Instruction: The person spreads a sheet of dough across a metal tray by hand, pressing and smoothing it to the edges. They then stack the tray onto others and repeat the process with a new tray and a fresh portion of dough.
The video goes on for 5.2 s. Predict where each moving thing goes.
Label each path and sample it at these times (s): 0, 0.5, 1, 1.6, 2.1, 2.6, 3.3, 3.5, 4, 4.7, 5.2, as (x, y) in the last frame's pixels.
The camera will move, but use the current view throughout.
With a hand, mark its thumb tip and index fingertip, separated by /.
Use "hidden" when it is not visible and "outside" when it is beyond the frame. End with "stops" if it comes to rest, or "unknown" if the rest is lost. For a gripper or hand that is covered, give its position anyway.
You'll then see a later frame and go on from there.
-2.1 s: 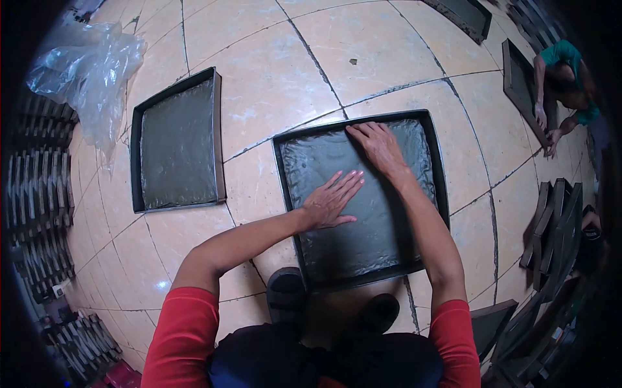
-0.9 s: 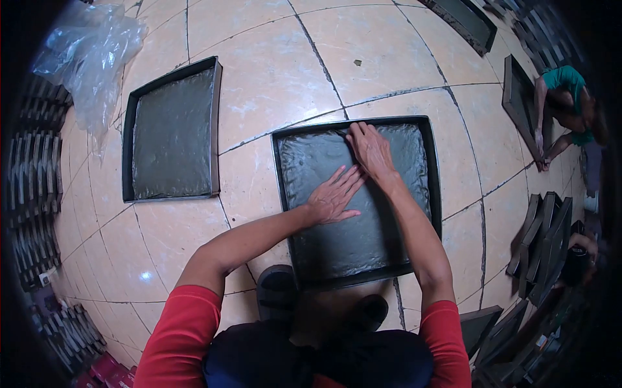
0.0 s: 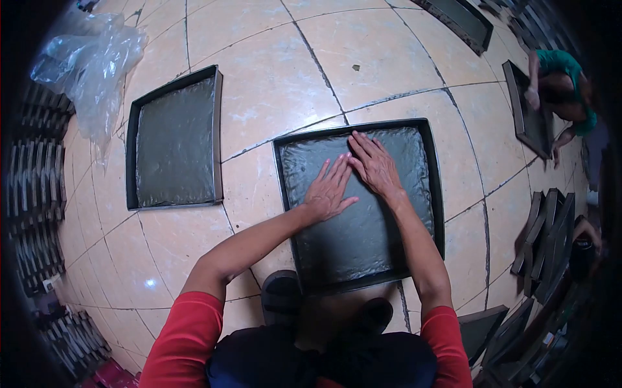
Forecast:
dark metal tray lined with dough: (360, 207) (360, 207) (363, 206) (262, 166) (164, 141) (202, 124) stops
dark metal tray lined with dough: (480, 332) (480, 332) (480, 332) (480, 332) (480, 332) (480, 332) (471, 308) (459, 264) (176, 141) (149, 134) (149, 134)
left hand: (358, 199)/(351, 162) (350, 177)/(342, 140) (311, 261)/(289, 232) (185, 259)/(156, 210) (145, 205)/(148, 199) (192, 175)/(175, 154) (400, 277)/(398, 254) (406, 279)/(398, 248) (160, 237)/(135, 207) (241, 229)/(214, 216) (375, 258)/(383, 246)
right hand: (351, 160)/(352, 137) (378, 157)/(394, 131) (410, 187)/(427, 166) (473, 262)/(483, 249) (408, 272)/(416, 257) (454, 344)/(459, 349) (413, 303)/(423, 299) (373, 307)/(385, 293) (404, 276)/(409, 257) (354, 288)/(351, 271) (540, 251)/(562, 248)

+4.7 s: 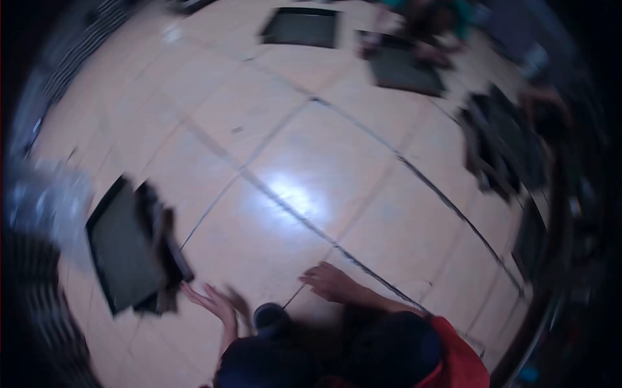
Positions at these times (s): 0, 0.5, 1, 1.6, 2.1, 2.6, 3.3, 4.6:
square shiny metal tray: (515, 136) (515, 136) (506, 142) (433, 204) (334, 217) (320, 236) stops
gray-green portion of dough: hidden hidden (509, 143) (441, 201) (334, 218) (321, 236) stops
left hand: (205, 284)/(184, 283) (303, 257)/(307, 246) (295, 251)/(298, 243) (284, 260)/(288, 249) (280, 291)/(284, 280) (281, 309)/(281, 303) (306, 238)/(286, 214) (295, 256)/(305, 238)
right hand: (313, 291)/(301, 278) (487, 153)/(505, 132) (510, 176)/(515, 180) (447, 287)/(461, 265) (397, 265)/(404, 236) (337, 299)/(335, 295) (341, 233)/(354, 209) (308, 261)/(308, 249)

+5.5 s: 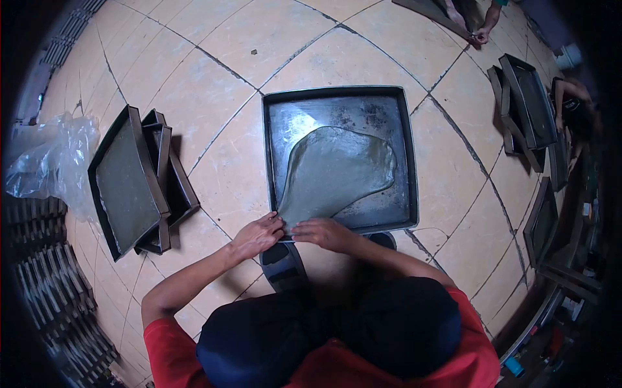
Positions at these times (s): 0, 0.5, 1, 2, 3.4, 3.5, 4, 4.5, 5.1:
left hand: (274, 239)/(282, 233) (283, 246)/(290, 229) (286, 244)/(285, 230) (329, 209)/(324, 202) (284, 231)/(288, 220) (280, 228)/(282, 218) (356, 198)/(345, 189) (363, 204)/(360, 200) (367, 221)/(369, 214)
right hand: (307, 240)/(294, 236) (306, 231)/(289, 228) (299, 232)/(286, 229) (344, 201)/(341, 195) (352, 217)/(331, 217) (350, 215)/(330, 215) (373, 193)/(372, 185) (369, 199)/(355, 192) (389, 222)/(383, 214)

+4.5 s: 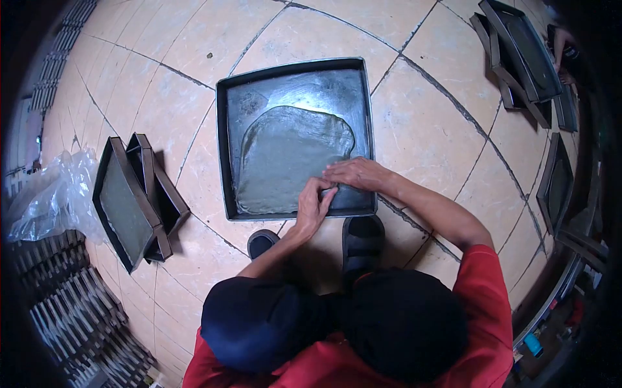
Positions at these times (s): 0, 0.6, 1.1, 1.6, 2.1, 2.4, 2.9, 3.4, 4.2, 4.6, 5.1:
square shiny metal tray: (296, 141) (296, 141) (296, 141) (296, 141) (296, 141) (291, 145) (295, 106) (277, 146) (280, 153) stops
gray-green portion of dough: (294, 158) (299, 162) (303, 162) (301, 163) (296, 164) (297, 163) (312, 119) (298, 139) (298, 148) stops
left hand: (333, 189)/(329, 185) (341, 205)/(343, 198) (347, 212)/(346, 210) (300, 218)/(296, 212) (261, 223)/(256, 215) (263, 229)/(256, 213) (260, 168)/(253, 162) (306, 220)/(305, 216) (299, 228)/(299, 222) (336, 212)/(330, 201) (319, 228)/(320, 219)
right hand: (340, 181)/(323, 176) (367, 203)/(359, 195) (370, 214)/(373, 213) (367, 221)/(377, 212) (350, 227)/(359, 212) (324, 221)/(320, 213) (370, 140)/(359, 134) (340, 217)/(337, 207) (319, 227)/(315, 217) (348, 206)/(346, 198) (349, 229)/(350, 209)

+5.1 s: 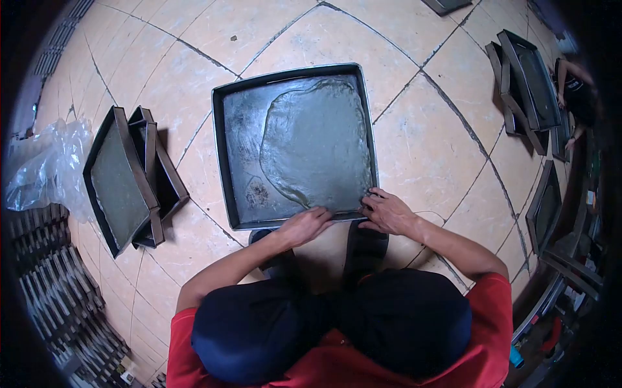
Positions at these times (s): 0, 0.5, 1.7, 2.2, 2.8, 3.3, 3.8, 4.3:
square shiny metal tray: (295, 146) (295, 146) (327, 137) stops
gray-green portion of dough: (317, 145) (315, 144) (308, 134) (309, 131) (307, 139) stops
left hand: (331, 226)/(331, 217) (327, 228)/(321, 216) (306, 211)/(304, 204) (307, 202)/(309, 197) (293, 223)/(287, 220) (275, 209)/(282, 200) (268, 221)/(270, 216) (284, 242)/(291, 233)
right hand: (361, 229)/(362, 209) (332, 225)/(331, 215) (350, 214)/(350, 207) (324, 199)/(322, 194) (326, 212)/(309, 211) (309, 212)/(290, 209) (293, 212)/(275, 209) (285, 210)/(267, 205)

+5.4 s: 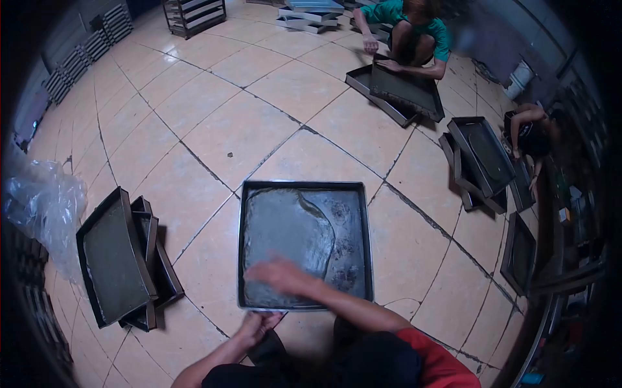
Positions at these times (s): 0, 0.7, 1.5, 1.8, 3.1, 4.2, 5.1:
square shiny metal tray: (304, 244) (282, 237) (289, 251) stops
gray-green portion of dough: (287, 239) (275, 221) (286, 232) stops
left hand: (271, 310)/(275, 306) (220, 251)/(212, 228) (277, 227)/(262, 202) (265, 222)/(248, 199) (293, 243)/(281, 216) (292, 240)/(276, 216) (258, 223)/(236, 206)
right hand: (267, 281)/(252, 275) (297, 304)/(305, 301) (306, 213)/(319, 190) (307, 211)/(326, 189) (288, 214)/(284, 200) (268, 201)/(264, 196) (309, 209)/(323, 186)

